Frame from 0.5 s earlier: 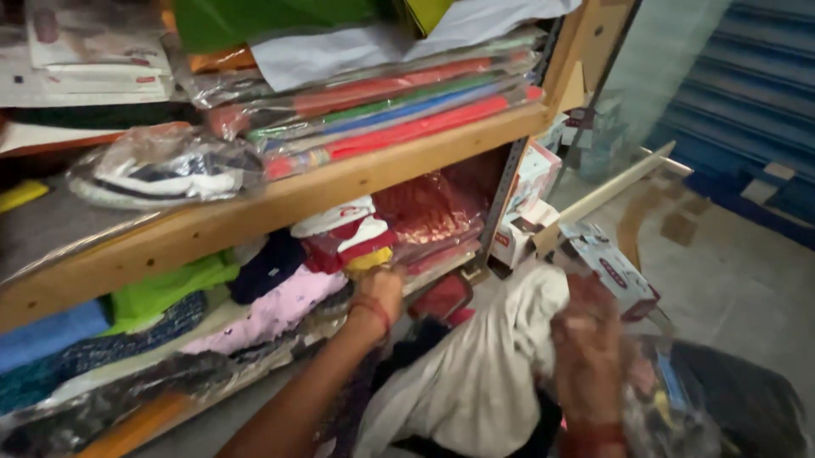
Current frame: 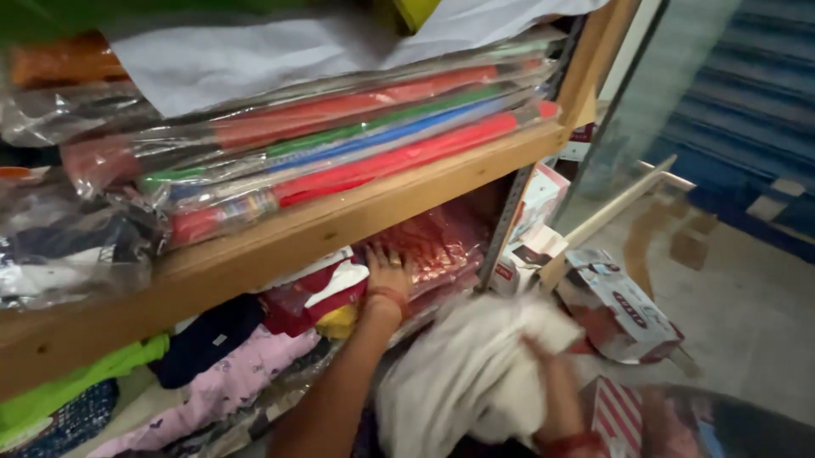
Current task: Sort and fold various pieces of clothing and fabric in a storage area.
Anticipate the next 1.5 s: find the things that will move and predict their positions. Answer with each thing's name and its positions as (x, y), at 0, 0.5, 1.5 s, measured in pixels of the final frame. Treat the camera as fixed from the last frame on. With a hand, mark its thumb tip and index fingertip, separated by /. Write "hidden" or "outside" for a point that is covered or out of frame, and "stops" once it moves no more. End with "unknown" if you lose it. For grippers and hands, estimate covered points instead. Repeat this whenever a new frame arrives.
white cloth: (465, 369) (444, 260) (507, 253)
left hand: (408, 263)/(409, 247) (385, 253)/(392, 238) (386, 285)/(404, 261)
right hand: (509, 360)/(506, 349) (422, 267)/(419, 250) (495, 280)/(497, 258)

